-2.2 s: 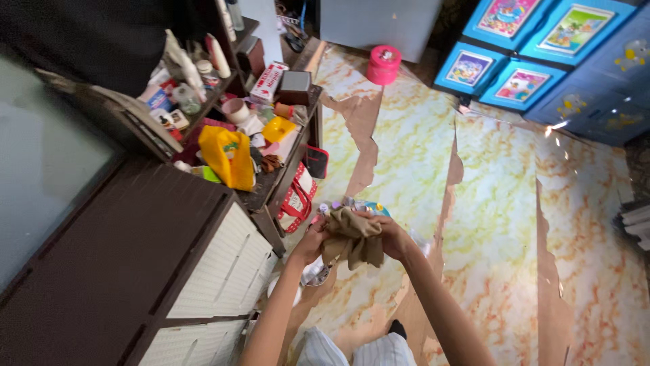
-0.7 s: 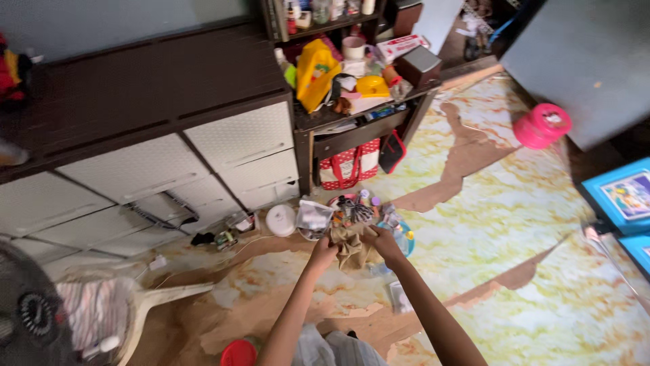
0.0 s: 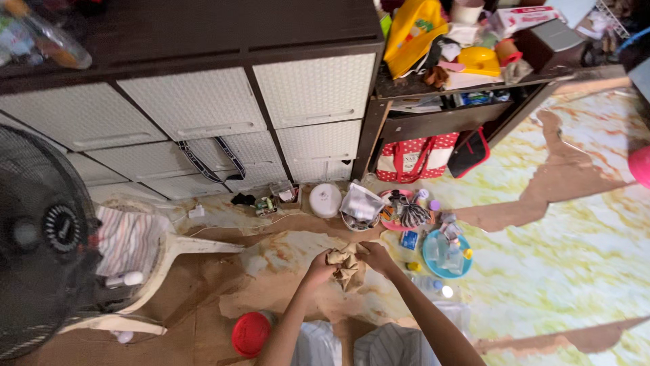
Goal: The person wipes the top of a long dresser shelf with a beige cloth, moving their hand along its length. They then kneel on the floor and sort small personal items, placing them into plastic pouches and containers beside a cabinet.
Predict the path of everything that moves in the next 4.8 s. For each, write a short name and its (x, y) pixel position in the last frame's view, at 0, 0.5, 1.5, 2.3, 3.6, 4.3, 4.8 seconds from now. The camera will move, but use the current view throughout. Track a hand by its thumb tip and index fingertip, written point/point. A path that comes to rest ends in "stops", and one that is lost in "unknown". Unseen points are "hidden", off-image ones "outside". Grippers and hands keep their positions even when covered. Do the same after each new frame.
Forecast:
beige cloth: (347, 265) (338, 253) (337, 256) (330, 267) stops
small cardboard box: (285, 195) (285, 195) (285, 195) (285, 195) (292, 202) (325, 212) (367, 240)
small clear zip bag of metal bits: (281, 188) (281, 188) (281, 188) (281, 188) (285, 200) (318, 204) (365, 230)
left hand: (346, 261)/(347, 248) (338, 250)/(339, 243) (335, 257)/(332, 245) (305, 209)/(302, 210) (295, 202)/(289, 204) (317, 217)/(316, 206) (359, 242)/(357, 229)
right hand: (353, 256)/(355, 243) (338, 247)/(336, 236) (332, 239)/(333, 235) (343, 238)/(342, 216) (349, 249)/(349, 224) (353, 230)/(359, 212) (377, 243)/(381, 228)

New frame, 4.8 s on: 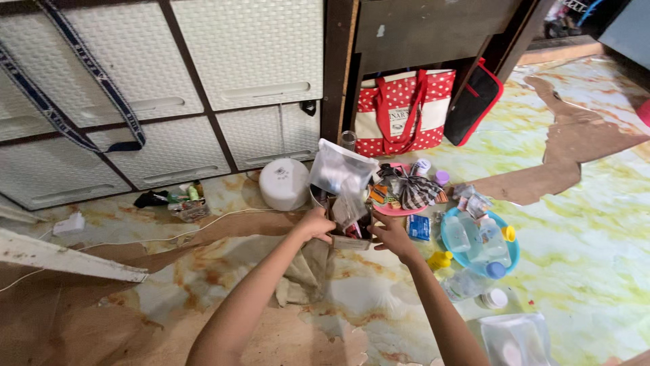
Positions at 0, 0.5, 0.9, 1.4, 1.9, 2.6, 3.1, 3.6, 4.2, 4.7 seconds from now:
small cardboard box: (351, 226) (373, 239) (372, 243) (366, 245) (359, 242) (364, 244) stops
small clear zip bag of metal bits: (347, 206) (375, 225) (369, 219) (356, 218) (318, 210) (328, 225) (329, 231) (327, 232) (323, 226) (322, 238)
red polka-dot glasses: hidden hidden hidden hidden hidden (388, 237) (377, 280) stops
thin wire-frame eyeglasses: hidden hidden hidden hidden hidden hidden hidden hidden (396, 214) (411, 279)
left hand: (339, 222)/(334, 206) (368, 235)/(358, 222) (384, 234)/(364, 222) (361, 202)/(354, 205) (302, 192)/(300, 196) (319, 213)/(316, 216) (322, 220)/(316, 218) (328, 221)/(316, 215) (346, 216)/(339, 212) (356, 238)/(352, 240)
right hand: (369, 226)/(370, 207) (384, 237)/(384, 232) (373, 237)/(376, 231) (381, 224)/(384, 220) (352, 236)/(362, 232) (410, 218)/(403, 216) (387, 262)/(380, 263) (385, 224)/(390, 222) (399, 202)/(396, 204) (412, 257)/(403, 258)

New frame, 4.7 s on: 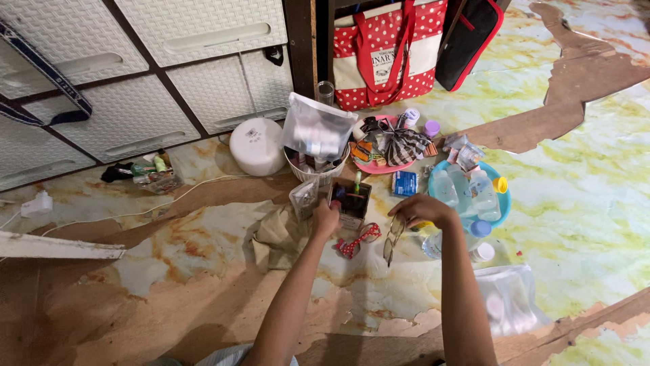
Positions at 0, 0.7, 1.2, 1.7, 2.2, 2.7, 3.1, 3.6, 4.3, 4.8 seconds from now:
thin wire-frame eyeglasses: (393, 238) (368, 249) stops
slim green toothbrush: (357, 182) (357, 182) (346, 194) (334, 190) (331, 192) (332, 187) hidden hidden (335, 172) (333, 176)
left hand: (338, 197)/(335, 198) (331, 198)/(333, 186) (342, 195)/(342, 180) (341, 198)/(340, 181) (340, 198)/(335, 183) (342, 191)/(328, 173) (342, 175)/(337, 165) (340, 172)/(337, 157) (336, 183)/(335, 155) (336, 183)/(334, 149)
right hand: (399, 213)/(389, 214) (388, 201)/(387, 198) (349, 202)/(350, 189) (355, 180)/(358, 171) (351, 182)/(347, 166) (340, 182)/(338, 176) (353, 213)/(359, 201) (360, 206)/(362, 196) (357, 186)/(364, 183) (351, 205)/(356, 199)

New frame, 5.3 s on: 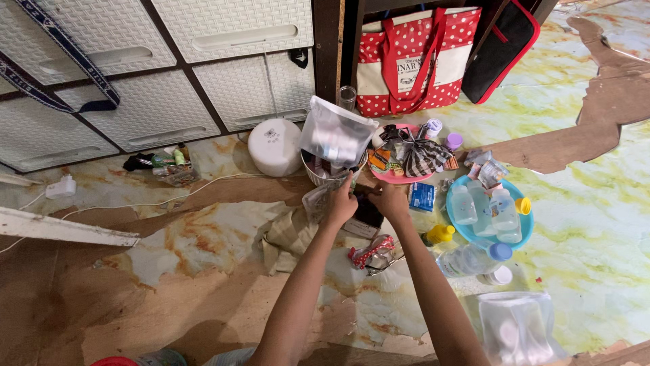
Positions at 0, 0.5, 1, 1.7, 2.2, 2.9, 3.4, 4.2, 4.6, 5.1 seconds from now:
beige cloth: (287, 240) (287, 240) (287, 240) (287, 240) (287, 240) (287, 240) (287, 240) (274, 227) (278, 220) (308, 180)
red and black sunglasses: hidden hidden hidden (381, 194) (398, 183) (399, 276) (392, 295) stops
left hand: (355, 192)/(353, 159) (358, 194)/(350, 152) (354, 193)/(345, 152) (358, 187)/(352, 165) (360, 194)/(355, 188) (366, 188)/(360, 184) (306, 148)/(300, 145) (257, 205)/(264, 209) (266, 181)/(273, 189) (294, 168)/(274, 164)
right hand: (365, 193)/(375, 191) (357, 188)/(358, 173) (362, 195)/(363, 184) (381, 180)/(378, 174) (407, 167)/(408, 160) (386, 258)/(381, 254) (379, 263)/(376, 258) (298, 227)/(297, 223) (279, 199)/(270, 200) (340, 155)/(325, 157)

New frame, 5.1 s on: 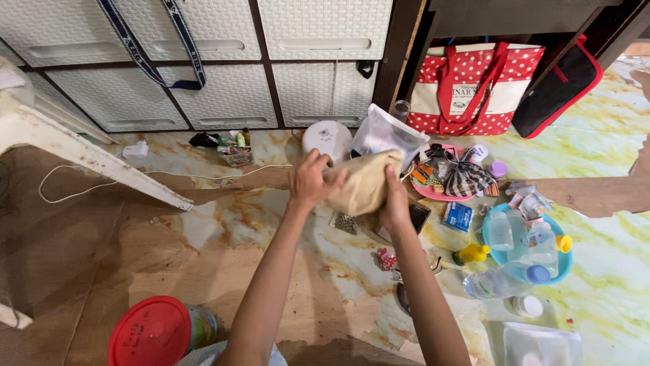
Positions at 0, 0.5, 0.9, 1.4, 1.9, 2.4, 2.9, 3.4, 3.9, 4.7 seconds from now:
beige cloth: (361, 183) (364, 180) (419, 219) (519, 283) (536, 321) (552, 278) (473, 204) (446, 184) (428, 214) (469, 202)
red polka-dot glasses: (387, 260) (387, 260) (387, 260) (387, 260) (430, 267) (447, 243) (466, 173) (441, 158) (417, 157) (435, 169)
left hand: (350, 170)/(332, 163) (322, 131)/(318, 147) (397, 187)/(396, 189) (461, 246)/(462, 244) (426, 261)/(420, 263) (442, 235)/(439, 235) (458, 176)/(472, 171) (431, 176)/(443, 165) (414, 152)/(424, 144) (423, 172)/(436, 158)
right hand: (391, 166)/(375, 166) (404, 175)/(396, 168) (479, 185)/(448, 178) (613, 276)/(570, 239) (611, 305)/(579, 266) (588, 272)/(585, 240) (470, 202)/(503, 175) (435, 198)/(437, 174) (444, 194)/(444, 189) (449, 187)/(457, 169)

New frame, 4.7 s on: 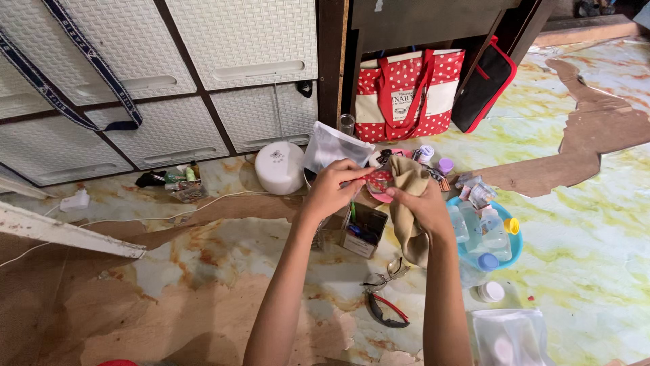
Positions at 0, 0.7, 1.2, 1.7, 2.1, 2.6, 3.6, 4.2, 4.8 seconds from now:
beige cloth: (409, 203) (393, 222) (386, 224) (387, 224) (390, 226) (391, 226) (388, 211) (440, 214) (388, 221)
red polka-dot glasses: (370, 178) (376, 177) (369, 176) (373, 174) (381, 169) (383, 172) (368, 164) (327, 167) (351, 179)
left hand: (364, 181)/(374, 166) (275, 312)/(321, 259) unknown
right hand: (392, 191)/(397, 173) (402, 188)/(405, 174) (396, 187)/(398, 171) (400, 185)/(402, 170) (413, 183)/(410, 167) (415, 185)/(413, 167) (380, 180)/(383, 178) (488, 190)/(464, 173) (411, 186)/(393, 170)

